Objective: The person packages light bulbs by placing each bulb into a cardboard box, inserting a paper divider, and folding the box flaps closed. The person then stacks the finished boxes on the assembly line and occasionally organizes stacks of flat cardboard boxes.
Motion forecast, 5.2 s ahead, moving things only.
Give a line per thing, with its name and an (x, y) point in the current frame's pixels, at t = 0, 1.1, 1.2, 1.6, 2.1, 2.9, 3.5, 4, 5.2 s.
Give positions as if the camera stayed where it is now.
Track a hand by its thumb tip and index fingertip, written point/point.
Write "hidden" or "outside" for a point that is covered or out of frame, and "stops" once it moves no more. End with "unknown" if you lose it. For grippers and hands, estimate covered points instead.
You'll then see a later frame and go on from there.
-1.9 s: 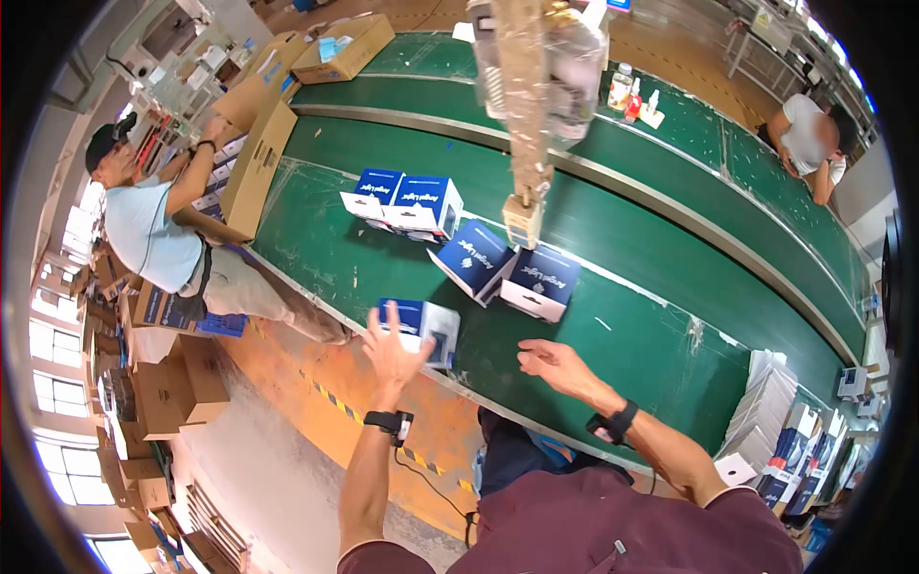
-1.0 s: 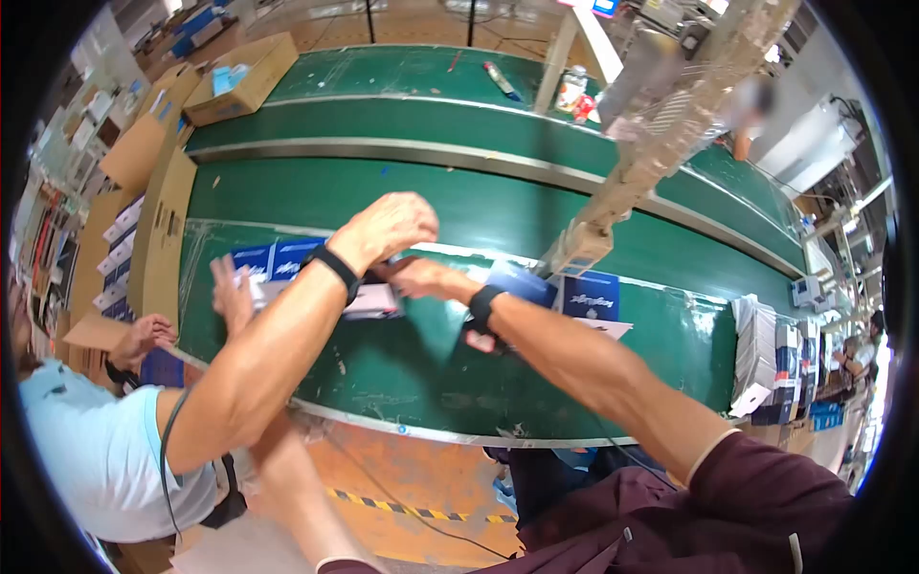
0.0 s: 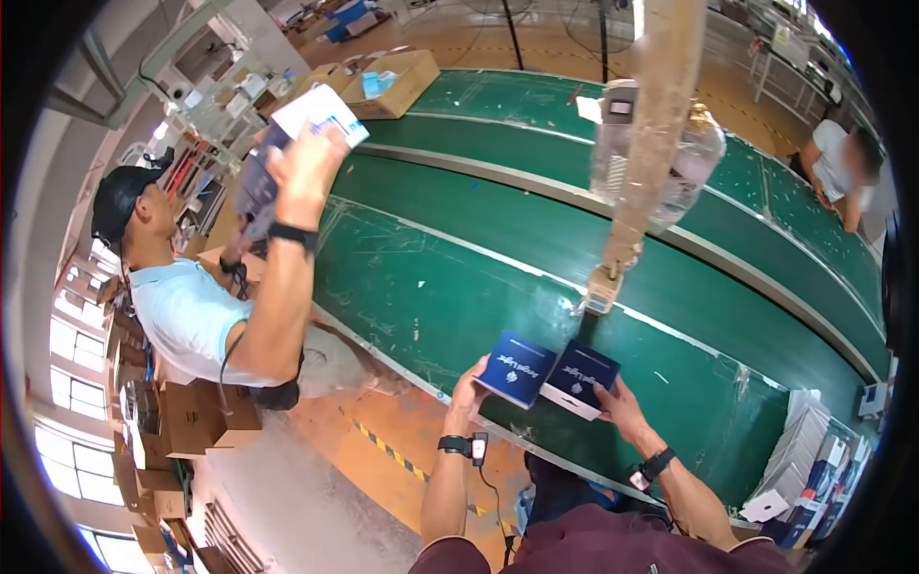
closed blue bulb box: (515, 369) (439, 314) stops
closed blue bulb box: (580, 379) (486, 321) stops
stack of white paper dividers: (790, 453) (790, 453) (790, 453) (790, 453) (790, 453) (791, 463) (781, 474) (806, 455) hidden
left hand: (479, 353)/(495, 351) (643, 449)/(636, 437) (655, 453)/(648, 441) (670, 447)/(670, 433) (744, 438)/(740, 424) (835, 421)/(824, 405) (812, 456)/(798, 449) (824, 446)/(816, 426) unknown
right hand: (594, 380)/(600, 362) (701, 449)/(694, 450) (713, 454)/(707, 455) (709, 477)/(707, 473) (717, 504)/(712, 500) (788, 503)/(763, 512) (786, 500)/(777, 505) (815, 493)/(813, 495) unknown

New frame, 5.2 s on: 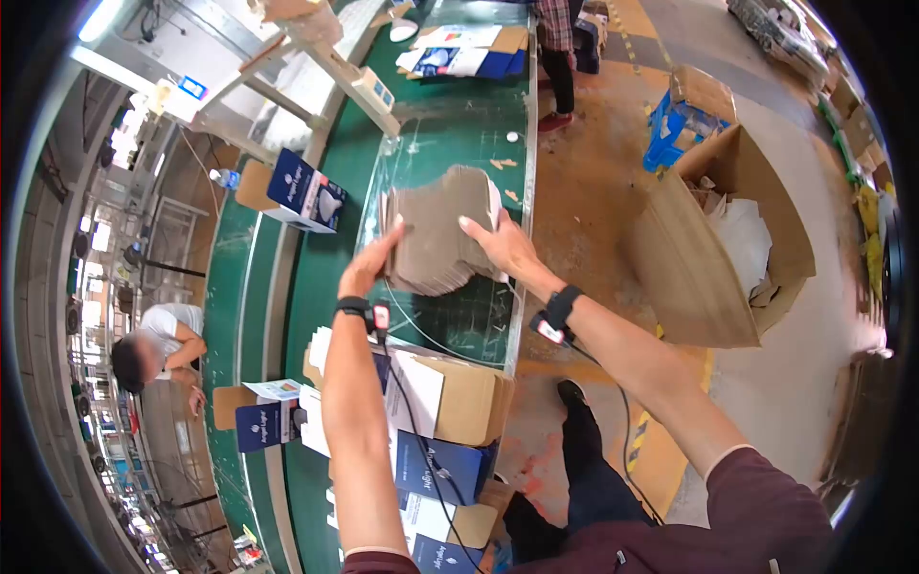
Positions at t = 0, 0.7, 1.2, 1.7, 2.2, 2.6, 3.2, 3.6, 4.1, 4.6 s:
stack of white paper dividers: (442, 230) (415, 224) (415, 217) (413, 221) (422, 243) stops
white plastic strap: (445, 349) (445, 349) (442, 290) (503, 264) (506, 267) (513, 275) hidden hidden hidden hidden
blue bulb box with flaps: (269, 419) (269, 419) (269, 419) (269, 419) (269, 419) (269, 419) (269, 419) (269, 506) outside outside
left hand: (399, 224)/(401, 235) (347, 241)/(367, 244) (381, 279)/(386, 286) (447, 283)/(464, 273) (494, 290)/(510, 284) (538, 314)/(547, 312) (272, 514)/(259, 518) (256, 516)/(256, 517) outside outside
right hand: (459, 226)/(496, 214) (422, 225)/(467, 186) (434, 258)/(436, 195) (447, 203)/(449, 164) (485, 187)/(504, 157) (513, 252)/(518, 264) (629, 308)/(632, 315) outside outside outside

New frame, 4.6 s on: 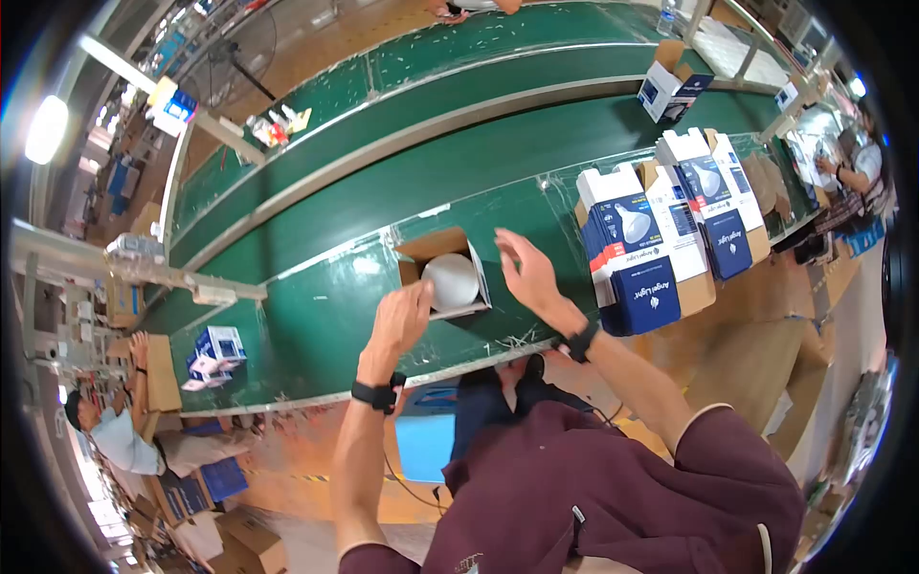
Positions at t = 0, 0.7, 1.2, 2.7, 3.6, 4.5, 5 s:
blue bulb box with flaps: (447, 277) (438, 267) (433, 266) (423, 268) (436, 263) (446, 266) (452, 274)
left hand: (433, 284)/(431, 282) (429, 257)/(440, 268) (442, 277)/(441, 277) (424, 305)/(405, 276) (422, 314)/(411, 297) (435, 299)/(445, 275) (427, 301)/(436, 280)
right hand: (496, 264)/(495, 234) (436, 268)/(453, 251) (450, 290)/(459, 266) (425, 309)/(425, 272) (451, 289)/(457, 280) (446, 215)/(442, 206) (439, 294)/(423, 252)

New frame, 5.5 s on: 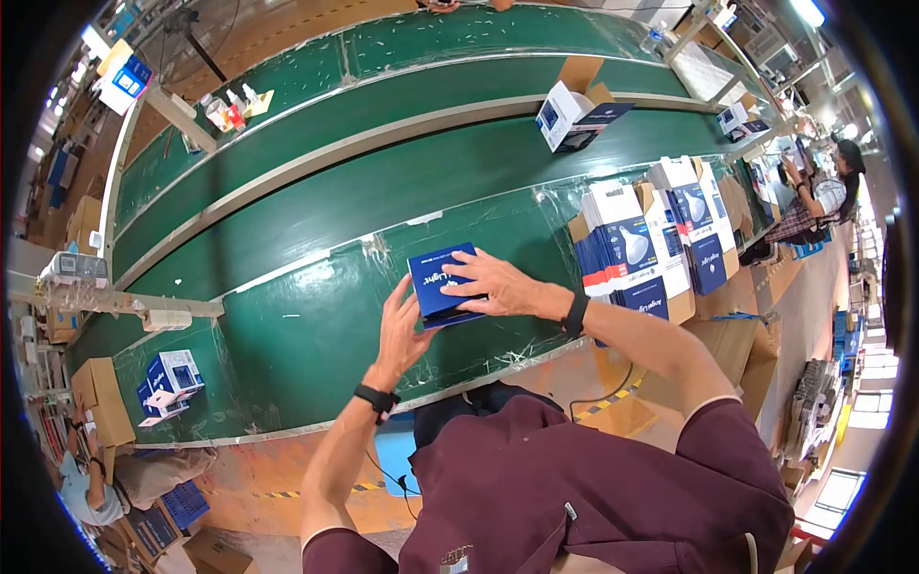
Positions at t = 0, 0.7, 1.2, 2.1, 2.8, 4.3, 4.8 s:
blue bulb box with flaps: (447, 286) (441, 287) (441, 286) (307, 350) (202, 363) hidden hidden
left hand: (435, 321)/(438, 294) (437, 313)/(416, 292) (426, 270)/(402, 264) (322, 342)/(275, 324) (196, 362)/(169, 347) unknown
right hand: (464, 315)/(442, 290) (458, 303)/(474, 270) (458, 289)/(469, 259) (369, 336)/(366, 348) (413, 270)/(415, 261) unknown

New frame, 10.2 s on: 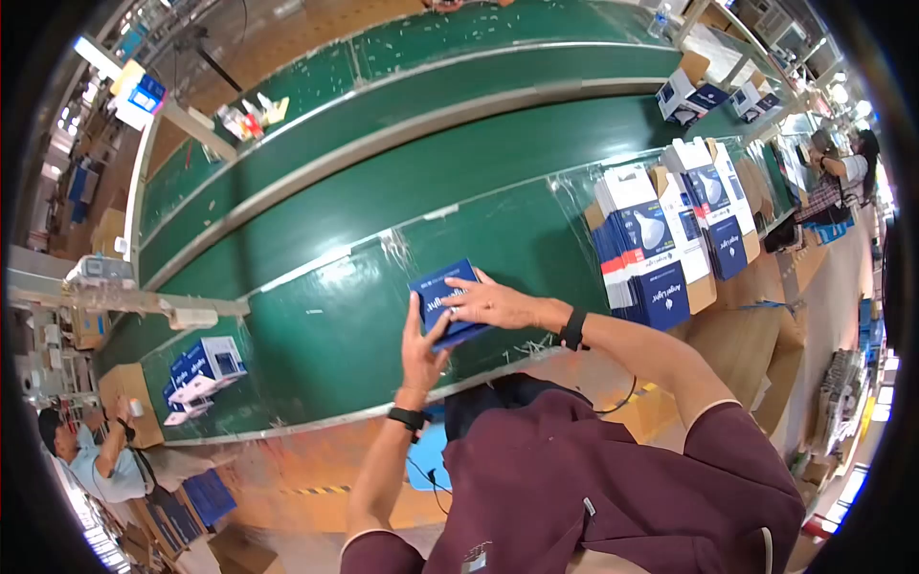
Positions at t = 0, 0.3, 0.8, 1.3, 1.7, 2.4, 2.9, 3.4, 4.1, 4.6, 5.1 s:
blue bulb box with flaps: (451, 303) (451, 304) (451, 308) (444, 300) (457, 295) (444, 296) (446, 306) (416, 318) (236, 350) (224, 339) (230, 334)
left hand: (450, 343)/(448, 313) (461, 344)/(452, 314) (432, 353)/(446, 328) (439, 332)/(414, 315) (439, 273)/(419, 262) (427, 282)/(393, 275) (428, 304)/(403, 296) (439, 307)/(404, 294) (266, 337)/(227, 333) (221, 344)/(198, 335) unknown
right hand: (466, 325)/(448, 315) (485, 349)/(468, 324) (483, 344)/(467, 331) (466, 303)/(477, 268) (465, 295)/(473, 269) (451, 275)/(465, 252) (461, 287)/(466, 260) (444, 289)/(443, 277) (453, 325)/(452, 330) (571, 110)/(590, 91) unknown

